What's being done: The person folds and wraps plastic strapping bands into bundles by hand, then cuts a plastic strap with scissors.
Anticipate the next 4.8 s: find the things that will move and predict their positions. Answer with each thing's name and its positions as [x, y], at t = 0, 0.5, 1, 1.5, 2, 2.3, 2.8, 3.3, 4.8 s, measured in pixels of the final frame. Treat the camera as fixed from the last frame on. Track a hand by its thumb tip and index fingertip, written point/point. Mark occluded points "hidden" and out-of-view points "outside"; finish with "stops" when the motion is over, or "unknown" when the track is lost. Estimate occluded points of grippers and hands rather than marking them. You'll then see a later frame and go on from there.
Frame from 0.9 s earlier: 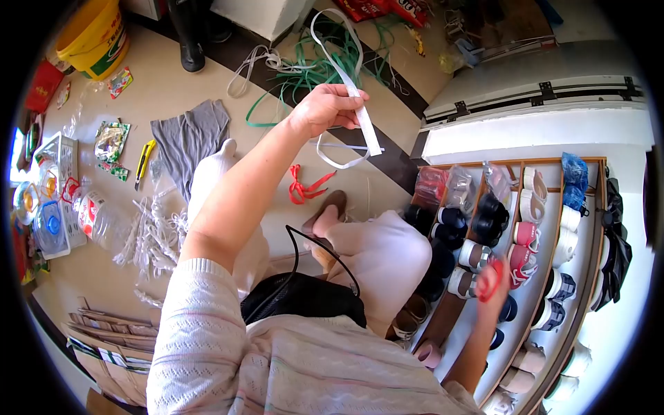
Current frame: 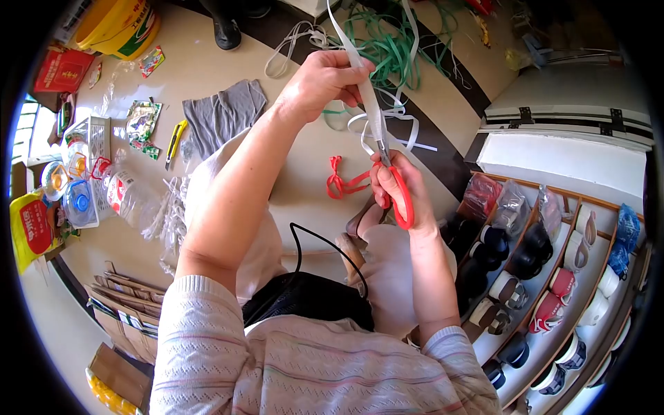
red-handled scissors: [394, 185] [386, 184] [384, 184] [384, 186] [386, 185] [385, 186] [384, 184] [382, 186] [377, 187]
left hand: [368, 69]/[372, 70] [360, 67]/[365, 68] [368, 81]/[372, 82] [363, 82]/[365, 81] [360, 83]/[362, 82] [364, 90]/[365, 86] [370, 95]/[371, 97] [365, 84]/[367, 87] [363, 86]/[363, 91]
right hand: [381, 168]/[374, 162] [365, 167]/[365, 166] [363, 167]/[362, 168] [362, 171]/[362, 173] [365, 176]/[369, 174] [364, 176]/[375, 172] [370, 172]/[368, 166] [364, 173]/[359, 173] [358, 174]/[358, 181]

